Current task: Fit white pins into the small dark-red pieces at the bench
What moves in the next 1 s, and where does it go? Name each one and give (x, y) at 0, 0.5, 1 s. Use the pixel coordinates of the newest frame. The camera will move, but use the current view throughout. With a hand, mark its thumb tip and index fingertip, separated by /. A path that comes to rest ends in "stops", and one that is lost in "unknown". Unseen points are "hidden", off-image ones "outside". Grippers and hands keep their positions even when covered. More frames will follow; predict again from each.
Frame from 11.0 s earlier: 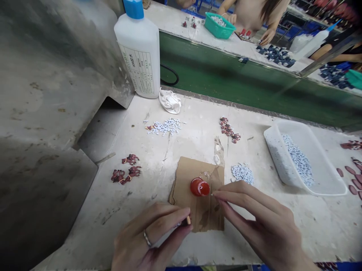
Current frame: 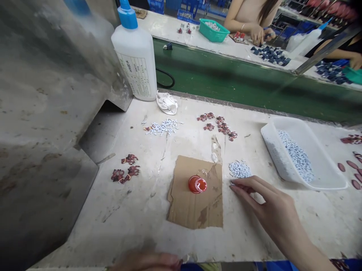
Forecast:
small white pin: (231, 184) (229, 182) (203, 185)
right hand: (237, 186)/(234, 186) (237, 189)/(231, 187) (215, 187)/(206, 190)

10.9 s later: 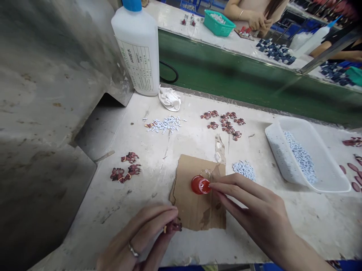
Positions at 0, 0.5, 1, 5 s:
small white pin: (208, 185) (214, 201) (205, 225) hidden
right hand: (220, 189)/(211, 190) (223, 203)/(215, 206) (209, 235)/(203, 229) (229, 194)/(226, 199)

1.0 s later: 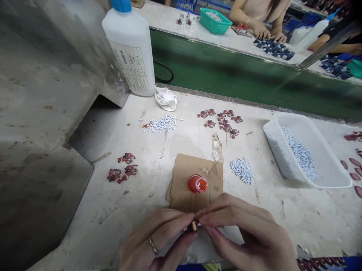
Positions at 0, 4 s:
right hand: (204, 234)/(196, 227) (225, 192)/(222, 197)

